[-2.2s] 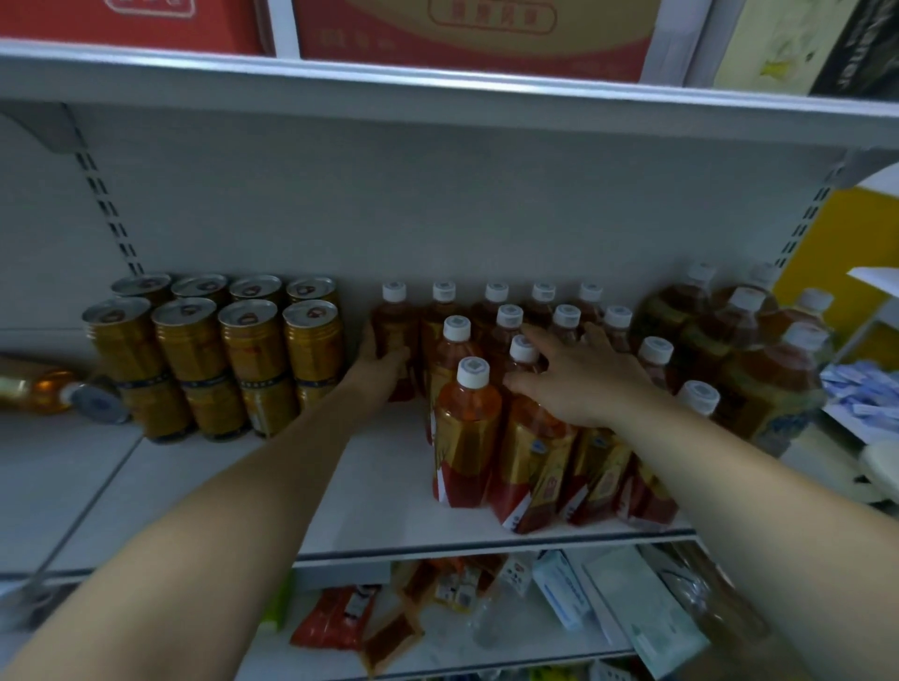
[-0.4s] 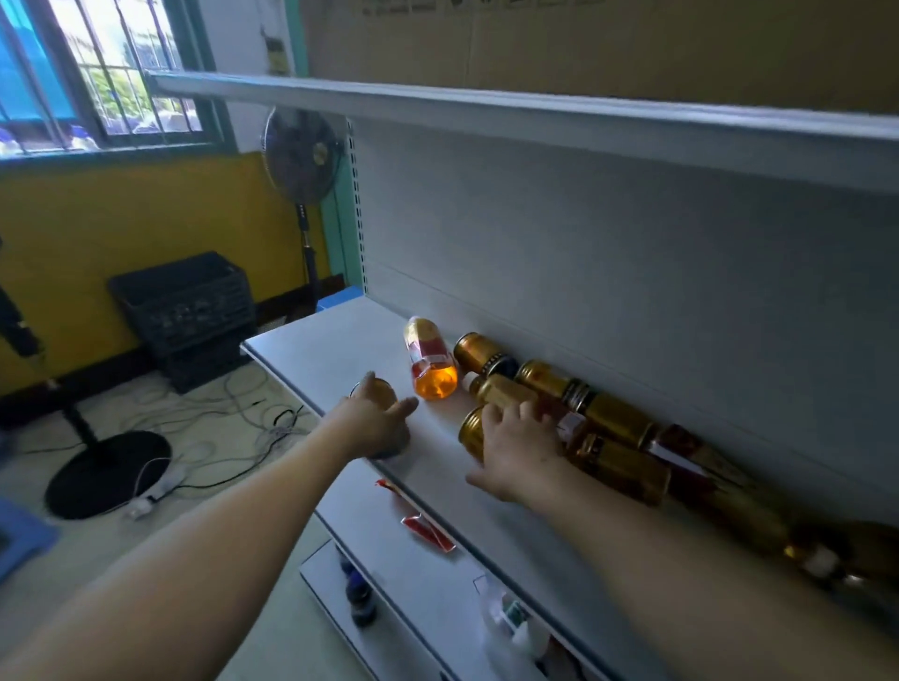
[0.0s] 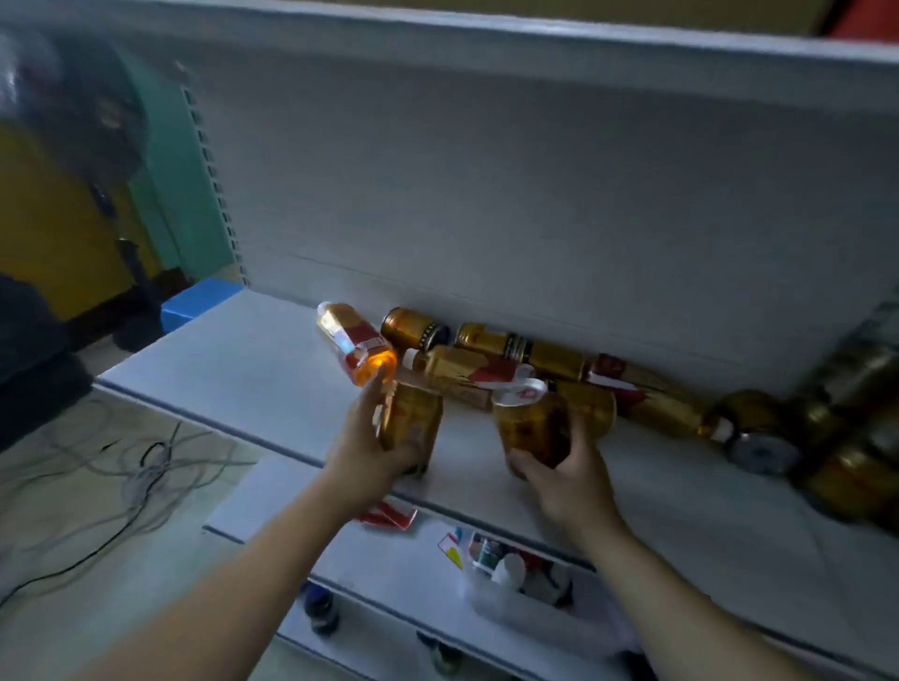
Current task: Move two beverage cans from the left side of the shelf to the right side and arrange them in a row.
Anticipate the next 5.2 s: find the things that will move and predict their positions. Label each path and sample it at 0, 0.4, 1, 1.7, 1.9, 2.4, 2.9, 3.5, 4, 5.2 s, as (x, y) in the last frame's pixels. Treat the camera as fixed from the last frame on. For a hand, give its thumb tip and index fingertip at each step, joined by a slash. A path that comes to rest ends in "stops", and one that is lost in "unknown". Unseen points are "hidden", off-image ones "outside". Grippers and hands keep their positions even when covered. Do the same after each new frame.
gold beverage can: (410, 424) (591, 504) outside outside outside outside stops
gold beverage can: (531, 425) (748, 573) outside outside outside outside stops
gold beverage can: (586, 406) (586, 406) (586, 406) (586, 406) (586, 406) (586, 406) (589, 413) (598, 450) (672, 484) outside
gold beverage can: (756, 431) (756, 431) (756, 431) (756, 431) (756, 431) (756, 431) (768, 427) (727, 489) outside outside
left hand: (421, 449)/(389, 364) (612, 560)/(591, 451) outside outside outside (751, 511)/(706, 434) (596, 454)/(599, 372) (593, 490)/(595, 416) (695, 520)/(648, 438) outside
right hand: (506, 448)/(549, 388) (677, 572)/(761, 526) outside outside outside outside (725, 488)/(763, 423) (713, 519)/(758, 464) (898, 612)/outside outside

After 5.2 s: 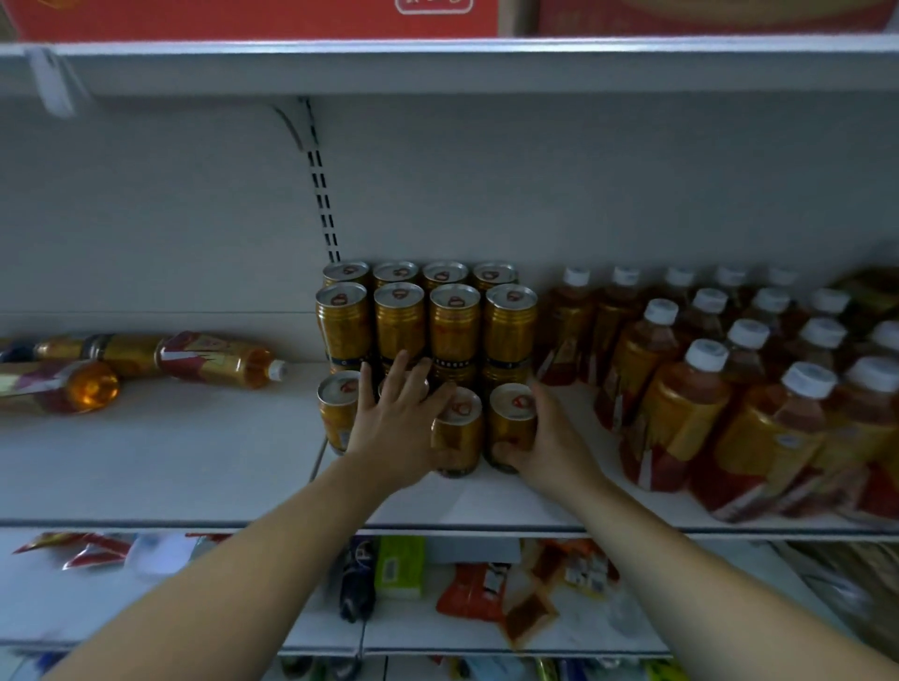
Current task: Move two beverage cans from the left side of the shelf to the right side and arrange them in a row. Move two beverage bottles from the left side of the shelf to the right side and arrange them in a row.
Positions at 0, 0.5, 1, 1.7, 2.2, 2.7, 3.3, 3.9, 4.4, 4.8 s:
gold beverage can: (455, 431) (456, 409) stops
red and gold tea bottle: (53, 386) (53, 386) (53, 386) (61, 390) (52, 404) (3, 402) (58, 417) (365, 535) (538, 509) (589, 425)
red and gold tea bottle: (218, 359) (218, 359) (218, 359) (202, 357) (170, 366) (90, 400) (96, 436) (523, 678) (716, 619) (699, 500)
left hand: (460, 449)/(452, 371) (442, 416)/(428, 352) (173, 431)/(171, 371) outside outside outside (36, 425)/(44, 351) (377, 567)/(372, 434) (571, 536)/(559, 430) (609, 436)/(593, 356)
right hand: (488, 445)/(522, 374) (475, 402)/(511, 337) (217, 369)/(252, 318) (211, 390)/(241, 333) (176, 399)/(203, 326) (71, 374)/(140, 307) (80, 429)/(148, 380) (487, 623)/(604, 588) (668, 583)/(783, 540) (655, 490)/(730, 444)

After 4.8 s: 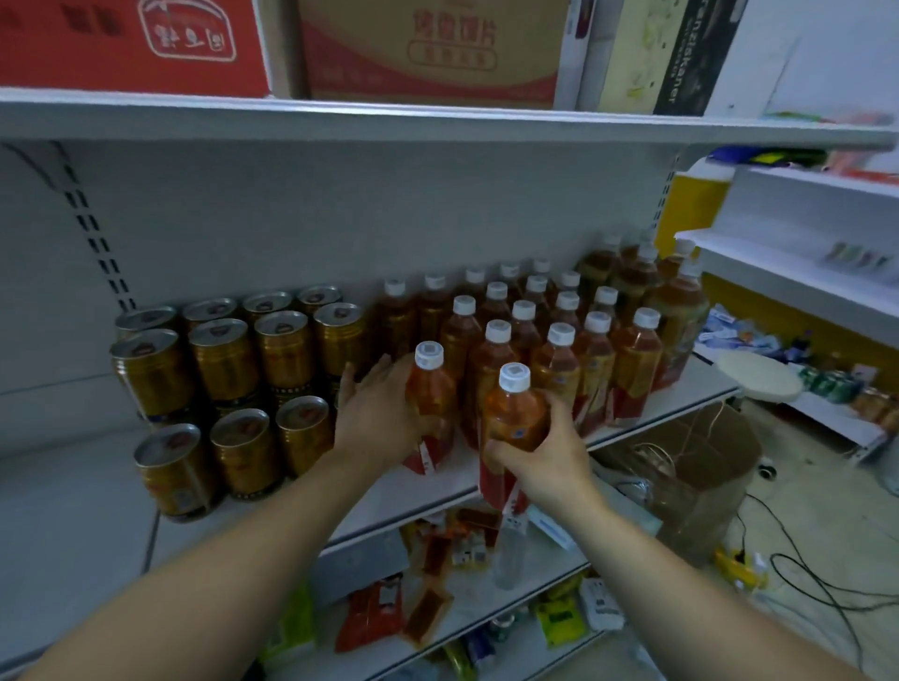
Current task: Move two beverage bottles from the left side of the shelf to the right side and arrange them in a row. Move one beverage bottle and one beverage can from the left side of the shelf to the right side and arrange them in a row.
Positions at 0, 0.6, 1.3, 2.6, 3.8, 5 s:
red and gold tea bottle: (428, 409) (426, 382) (412, 330) stops
red and gold tea bottle: (511, 438) (513, 418) (512, 420) (448, 384) (438, 377) (438, 377)
left hand: (445, 413)/(419, 351) (444, 391)/(410, 337) (523, 412)/(502, 368) (481, 407)/(426, 339) (437, 385)/(397, 340) outside
right hand: (482, 442)/(523, 391) (495, 426)/(517, 375) (540, 358)/(532, 324) (501, 358)/(495, 306) (493, 340)/(493, 300) outside

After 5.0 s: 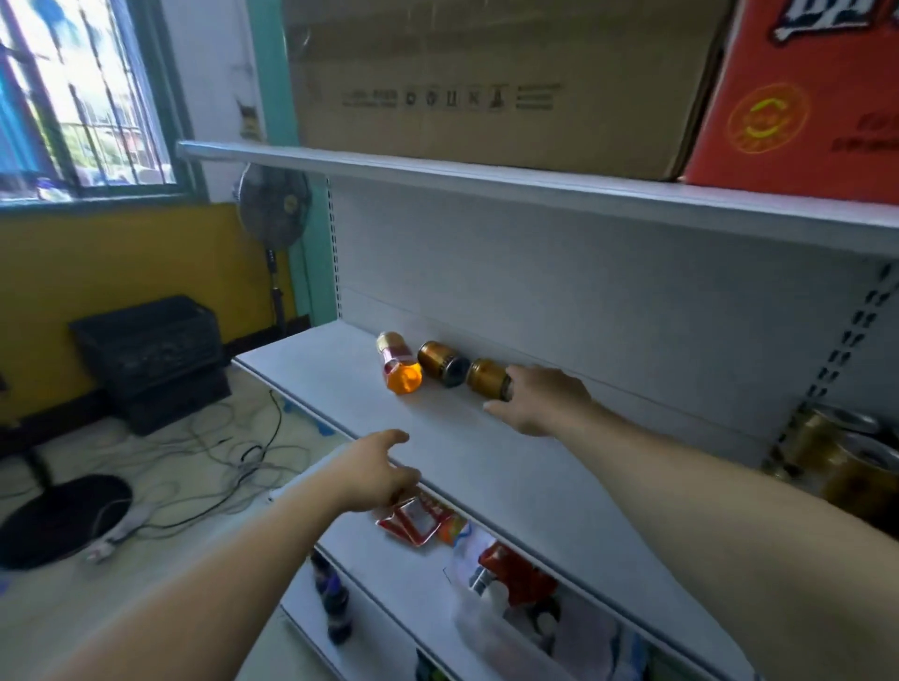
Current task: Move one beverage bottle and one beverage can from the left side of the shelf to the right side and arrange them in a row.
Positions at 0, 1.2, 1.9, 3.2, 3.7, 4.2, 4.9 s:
red and gold tea bottle: (398, 362) (372, 361) (542, 441) (721, 547) (755, 584) outside outside
gold beverage can: (442, 364) (419, 373) (601, 514) (880, 523) (868, 522) stops
left hand: (417, 470)/(405, 429) (382, 353)/(363, 338) (527, 429)/(541, 420) (778, 584)/(744, 510) (866, 667)/(808, 555) outside outside
right hand: (481, 404)/(510, 383) (411, 393)/(443, 366) (582, 515)/(653, 495) (822, 518)/(896, 476) outside outside outside

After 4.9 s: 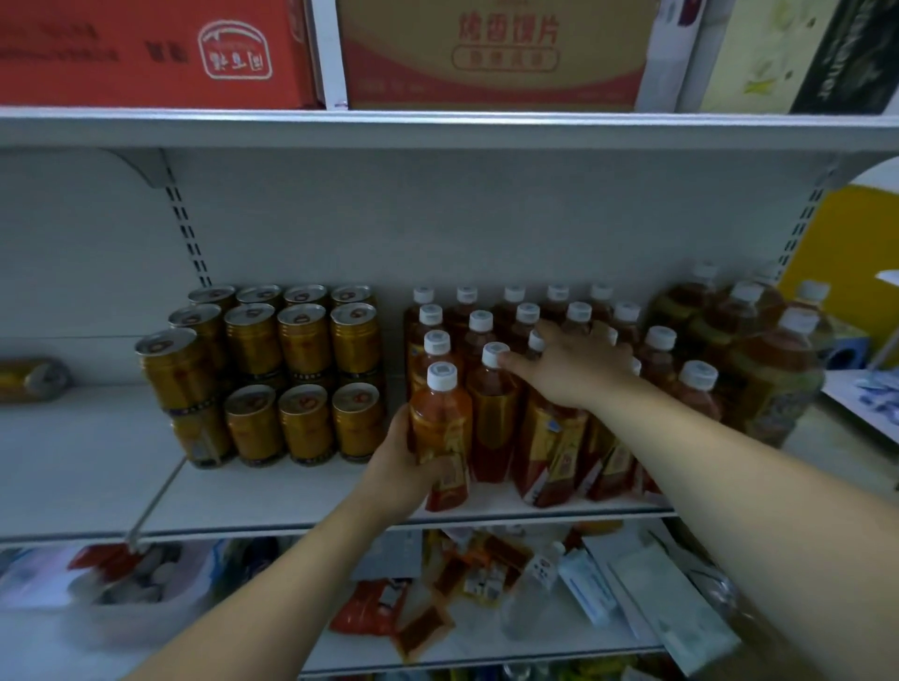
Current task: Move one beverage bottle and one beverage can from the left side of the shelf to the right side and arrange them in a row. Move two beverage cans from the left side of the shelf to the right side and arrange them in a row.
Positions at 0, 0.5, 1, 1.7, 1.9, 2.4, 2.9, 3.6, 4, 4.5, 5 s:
red and gold tea bottle: (441, 435) (513, 454) (502, 434) (499, 433) (463, 430) stops
gold beverage can: (31, 379) (31, 379) (31, 379) (31, 379) (31, 379) (31, 379) (31, 379) (20, 383) (34, 397) (7, 418) (9, 455)
left hand: (456, 458)/(425, 397) (524, 491)/(501, 419) (511, 457)/(498, 395) (504, 455)/(417, 368) (495, 454)/(418, 368) (221, 438)/(228, 393) outside outside outside outside outside
right hand: (496, 352)/(537, 331) (520, 333)/(529, 324) (546, 341)/(552, 320) (539, 349)/(548, 316) (534, 352)/(544, 325) (261, 330)/(301, 302) outside (2, 410)/(33, 352) outside/(48, 368) outside/(6, 376) outside

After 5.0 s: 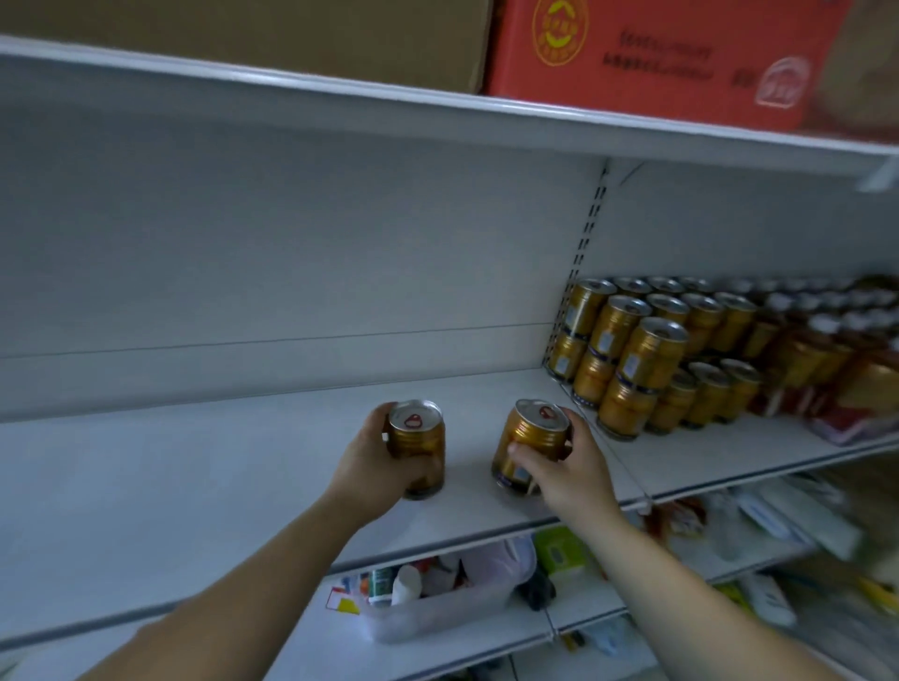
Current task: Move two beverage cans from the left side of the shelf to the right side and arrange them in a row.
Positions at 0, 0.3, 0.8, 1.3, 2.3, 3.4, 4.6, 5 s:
gold beverage can: (416, 448) (594, 441) (788, 418) (710, 343) (688, 351) stops
gold beverage can: (531, 445) (686, 448) (886, 417) (764, 349) (721, 351) stops
left hand: (434, 467)/(411, 410) (620, 458)/(594, 399) (847, 442)/(766, 373) (742, 357)/(704, 300) (628, 275)/(633, 292) (618, 302)/(636, 316) (655, 339)/(622, 335) (677, 361)/(623, 318)
right hand: (507, 446)/(539, 412) (672, 436)/(702, 408) (898, 404)/outside (758, 354)/(781, 326) (708, 302)/(694, 282) (712, 308)/(707, 287) (746, 325)/(705, 297) (755, 336)/(717, 291)

